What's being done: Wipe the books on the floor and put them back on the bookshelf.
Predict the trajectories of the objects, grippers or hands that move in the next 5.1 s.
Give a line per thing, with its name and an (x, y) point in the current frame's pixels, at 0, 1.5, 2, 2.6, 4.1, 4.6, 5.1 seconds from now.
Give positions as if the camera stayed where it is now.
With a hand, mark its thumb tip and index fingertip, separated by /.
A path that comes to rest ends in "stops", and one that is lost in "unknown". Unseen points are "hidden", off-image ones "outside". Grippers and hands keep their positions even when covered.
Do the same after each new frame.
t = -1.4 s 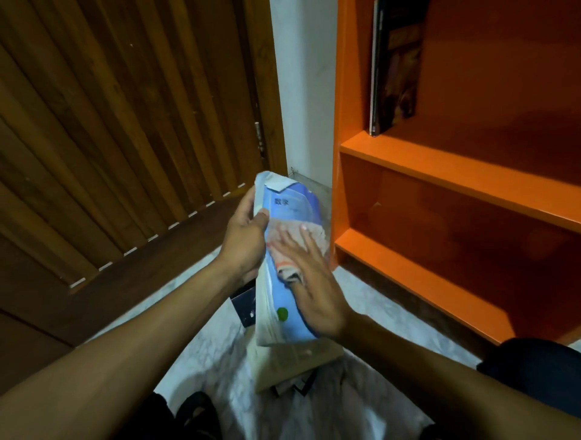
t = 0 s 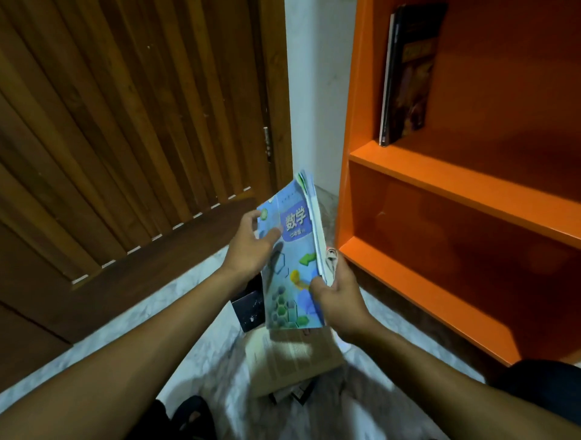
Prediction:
blue math textbook: (292, 259) (461, 19) (452, 43) (428, 76) stops
white and orange checked cloth: (330, 263) (492, 125) (477, 131) (426, 175) (338, 258) (378, 240) (376, 214)
cream Kompilasi Hukum Telematika book: (292, 356) (292, 356) (292, 356) (292, 356) (303, 362) (308, 284) (316, 252)
left hand: (282, 221)/(265, 212) (401, 87)/(401, 67) (391, 102)/(387, 90) (356, 153)/(357, 148) (286, 353)/(275, 339) (290, 268)/(294, 276) (289, 236)/(301, 243)
right hand: (308, 276)/(312, 250) (524, 96)/(524, 97) (505, 102)/(505, 107) (441, 153)/(447, 148) (342, 244)/(341, 242) (388, 220)/(376, 227) (368, 218)/(372, 196)

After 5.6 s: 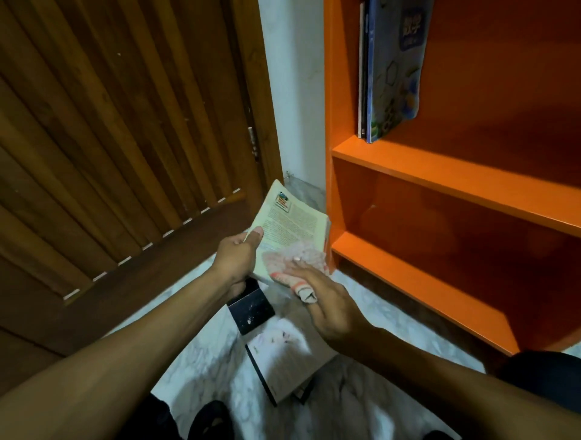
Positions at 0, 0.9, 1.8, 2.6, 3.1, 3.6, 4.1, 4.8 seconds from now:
white and orange checked cloth: (293, 266) (292, 262) (314, 295) (300, 264) (369, 202) (292, 261) (321, 229) (257, 279)
cream Kompilasi Hukum Telematika book: (289, 236) (299, 246) (276, 231) (275, 219) (291, 271) (261, 248) (263, 262) (238, 234)
left hand: (260, 231)/(271, 241) (270, 245)/(283, 258) (241, 222)/(259, 227) (283, 225)/(261, 202) (259, 228)/(248, 195) (228, 212)/(215, 190) (226, 218)/(217, 192) (201, 206)/(185, 188)
right hand: (301, 290)/(287, 269) (292, 282)/(276, 258) (316, 248)/(294, 258) (286, 278)/(293, 236) (373, 185)/(359, 188) (301, 278)/(280, 262) (359, 189)/(328, 201) (271, 278)/(262, 278)

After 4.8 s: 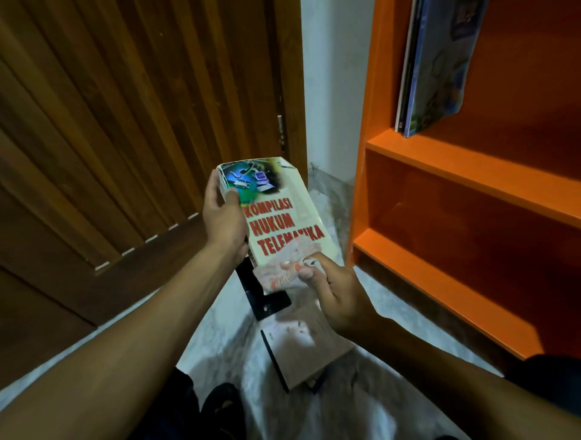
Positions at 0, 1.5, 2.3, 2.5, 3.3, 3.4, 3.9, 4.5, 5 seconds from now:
white and orange checked cloth: (287, 267) (495, 127) (541, 127) (516, 137) (355, 269) (354, 269) (357, 268) (378, 241) (390, 190)
cream Kompilasi Hukum Telematika book: (272, 220) (447, 45) (467, 53) (475, 50) (463, 61) stops
white Allah book with veiled face: (304, 343) (304, 343) (304, 343) (304, 343) (304, 343) (304, 343) (318, 324) (336, 295) (394, 243)
left hand: (234, 190)/(220, 172) (411, 81)/(404, 68) (434, 99)/(420, 79) (434, 92)/(434, 84) (298, 303)/(292, 285) (301, 322)/(290, 298) (304, 346)/(288, 309) (303, 274)/(296, 274) (292, 232)/(296, 232)
right hand: (302, 267)/(292, 266) (538, 18)/outside (579, 37)/outside (549, 50)/(556, 62) (356, 244)/(361, 252) (355, 246)/(365, 249) (357, 243)/(355, 245) (387, 235)/(381, 232) (390, 201)/(390, 180)

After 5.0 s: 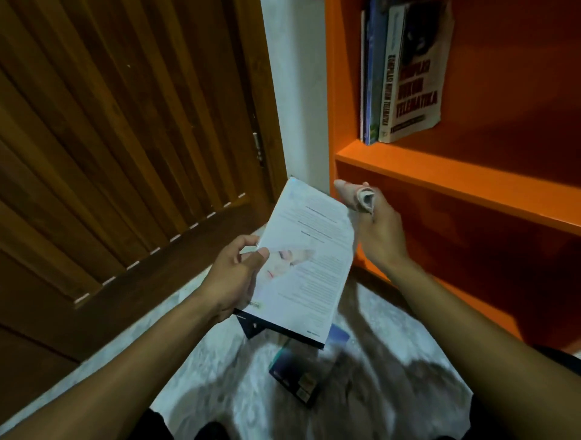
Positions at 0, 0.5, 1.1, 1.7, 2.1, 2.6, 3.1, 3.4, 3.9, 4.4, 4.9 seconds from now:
white and orange checked cloth: (358, 198) (294, 281) (315, 200) (268, 280) (313, 297) (327, 294) (287, 277) (304, 254) (334, 211) (281, 297) (328, 209)
white Allah book with veiled face: (300, 263) (270, 223) (302, 279) (265, 231) (238, 213) (285, 235) (245, 236) (269, 255) (303, 278) (238, 247) (287, 287)
left hand: (265, 247)/(270, 247) (238, 228)/(243, 227) (275, 252)/(281, 250) (238, 237)/(242, 234) (208, 223)/(212, 217) (247, 234)/(243, 228) (264, 236)/(221, 215) (243, 232)/(222, 205) (267, 242)/(262, 211) (198, 227)/(182, 206) (265, 245)/(266, 215)
right hand: (358, 208)/(357, 188) (297, 297)/(289, 288) (328, 217)/(307, 181) (273, 314)/(249, 289) (317, 271)/(311, 274) (314, 249)/(309, 242) (285, 296)/(280, 256) (306, 245)/(297, 250) (336, 237)/(317, 205) (299, 312)/(277, 300) (324, 215)/(320, 190)

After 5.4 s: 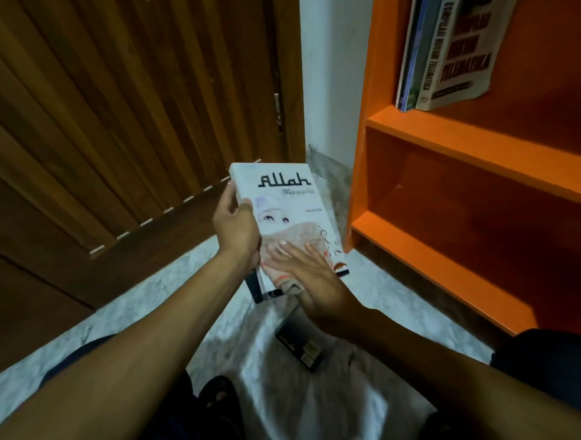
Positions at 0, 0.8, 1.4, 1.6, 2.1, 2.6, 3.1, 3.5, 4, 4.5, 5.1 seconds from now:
white and orange checked cloth: (290, 254) (357, 265) (480, 111) (526, 86) (574, 94) (512, 125) (384, 227) (358, 254) (362, 247) (369, 251) (376, 242)
white Allah book with veiled face: (286, 227) (303, 181) outside outside outside (495, 20) stops
blue Sang Pemimpi paperback: (307, 337) (307, 337) (307, 337) (307, 337) (307, 337) (307, 337) (307, 337) (321, 318) (324, 317) (317, 233) (336, 223)
left hand: (249, 201)/(239, 180) (243, 155)/(242, 129) (350, 90)/(353, 84) (409, 80)/(409, 73) (448, 72)/(435, 63) (425, 84)/(425, 81) (316, 232)/(312, 228) (311, 316)/(292, 298) (307, 318)/(303, 314) (289, 236)/(295, 240) (297, 219)/(303, 209)
right hand: (290, 275)/(270, 257) (329, 229)/(329, 216) (491, 45)/(495, 34) (558, 3)/outside outside (530, 67)/(534, 67) (377, 194)/(381, 195) (354, 229)/(354, 232) (360, 225)/(362, 225) (383, 235)/(390, 241) (355, 234)/(345, 227)

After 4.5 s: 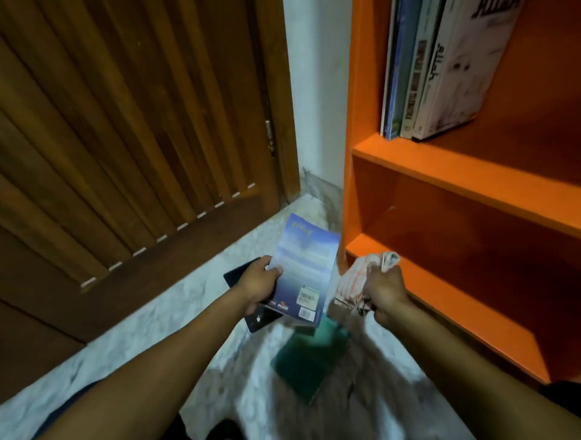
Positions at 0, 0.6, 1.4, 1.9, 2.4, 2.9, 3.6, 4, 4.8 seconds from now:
white and orange checked cloth: (360, 281) (364, 275) (347, 228) (320, 278) (340, 223) (284, 285) (327, 306) (309, 283) (356, 225)
blue Sang Pemimpi paperback: (302, 269) (313, 266) (322, 266) (258, 244) (331, 290) (258, 235) (285, 253) (259, 241) (319, 292)
left hand: (279, 267)/(285, 270) (283, 253)/(290, 242) (287, 237)/(297, 234) (231, 225)/(240, 225) (314, 244)/(324, 246) (234, 230)/(236, 223) (258, 233)/(251, 221) (287, 235)/(259, 213) (294, 241)/(294, 210)
right hand: (374, 264)/(380, 270) (343, 267)/(333, 260) (332, 252)/(324, 222) (319, 270)/(315, 278) (322, 224)/(323, 204) (291, 297)/(273, 286) (317, 264)/(309, 258) (296, 286)/(293, 257) (339, 234)/(333, 216)

